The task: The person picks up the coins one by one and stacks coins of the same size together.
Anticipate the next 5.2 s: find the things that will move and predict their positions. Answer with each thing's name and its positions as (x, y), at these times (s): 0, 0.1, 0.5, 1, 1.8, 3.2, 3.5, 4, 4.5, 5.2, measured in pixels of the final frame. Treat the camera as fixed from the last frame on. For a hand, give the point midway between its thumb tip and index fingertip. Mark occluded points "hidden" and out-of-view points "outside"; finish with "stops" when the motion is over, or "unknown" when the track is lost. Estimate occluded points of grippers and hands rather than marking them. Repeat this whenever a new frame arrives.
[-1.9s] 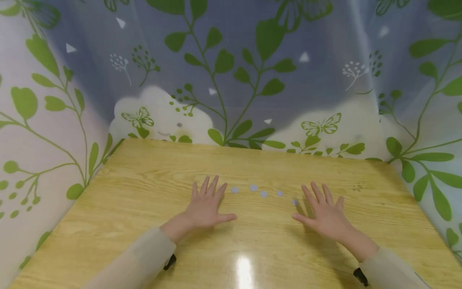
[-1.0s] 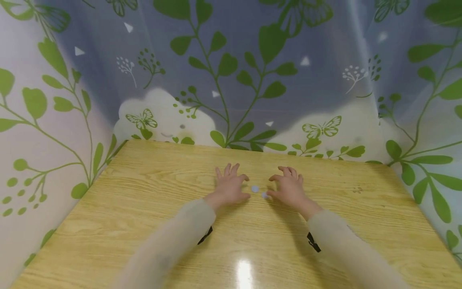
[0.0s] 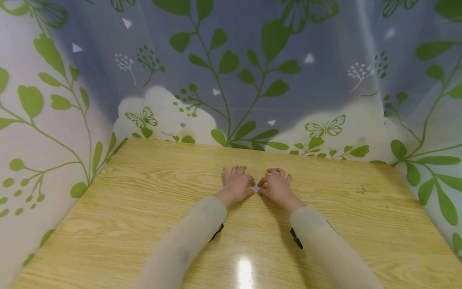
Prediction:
large silver coin: (256, 189) (256, 189) (256, 190) (255, 195) (257, 208) (261, 227) stops
left hand: (254, 187) (254, 187) (254, 188) (254, 193) (255, 204) (258, 223) (258, 223) (259, 224) (259, 224) (252, 214)
right hand: (257, 187) (256, 187) (256, 189) (256, 194) (258, 205) (262, 225) stops

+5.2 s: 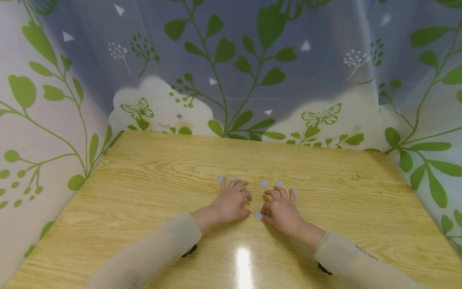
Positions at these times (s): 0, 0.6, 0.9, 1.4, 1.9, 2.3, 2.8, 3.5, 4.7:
large silver coin: (221, 179) (221, 179) (221, 179) (222, 179) (222, 179) (223, 179) (221, 180) (220, 178) (241, 193)
left hand: (250, 204) (225, 178) (220, 175) (223, 176) (223, 178) (223, 178) (222, 180) (222, 176) (240, 188)

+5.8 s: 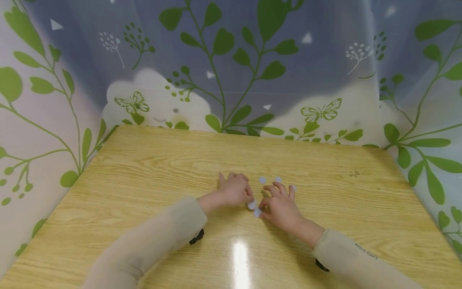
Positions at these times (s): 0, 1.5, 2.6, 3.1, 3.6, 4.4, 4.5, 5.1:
large silver coin: (251, 206) (256, 211) stops
left hand: (251, 197) (256, 209) stops

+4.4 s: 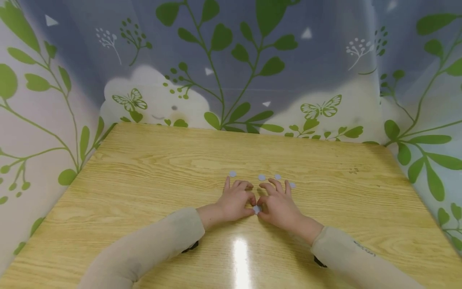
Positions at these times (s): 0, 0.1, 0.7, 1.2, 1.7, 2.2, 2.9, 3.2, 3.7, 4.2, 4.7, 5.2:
medium silver coin: (232, 173) (232, 173) hidden hidden (232, 173) (233, 173) (233, 175) (230, 178) (229, 184) (229, 189) (228, 197) (228, 201)

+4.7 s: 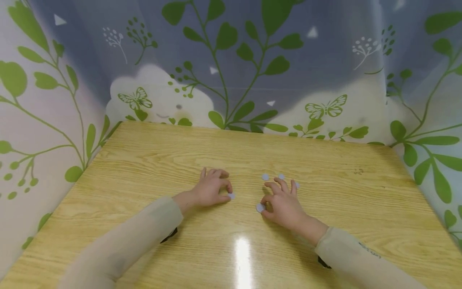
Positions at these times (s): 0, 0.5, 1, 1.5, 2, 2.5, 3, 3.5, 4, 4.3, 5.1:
medium silver coin: (265, 177) (265, 177) (265, 177) (264, 178) (264, 177) (262, 177) (258, 179) (256, 183) (248, 189) (242, 197) (236, 203)
right hand: (261, 206) (262, 202) (266, 179) (264, 175) (263, 175) (262, 175) (259, 176) (259, 179) (251, 185) (245, 192) (238, 197)

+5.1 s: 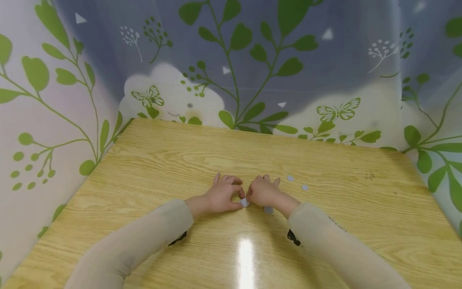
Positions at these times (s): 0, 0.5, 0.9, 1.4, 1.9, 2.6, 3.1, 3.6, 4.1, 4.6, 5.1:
small silver coin: (305, 187) (305, 187) (305, 187) (305, 187) (305, 187) (305, 187) (305, 187) (304, 187) (304, 190) (304, 200) (302, 210)
right hand: (247, 197) (246, 197) (249, 194) (262, 190) (280, 182) (304, 186) (302, 187) (302, 187) (301, 189) (300, 199) (298, 208)

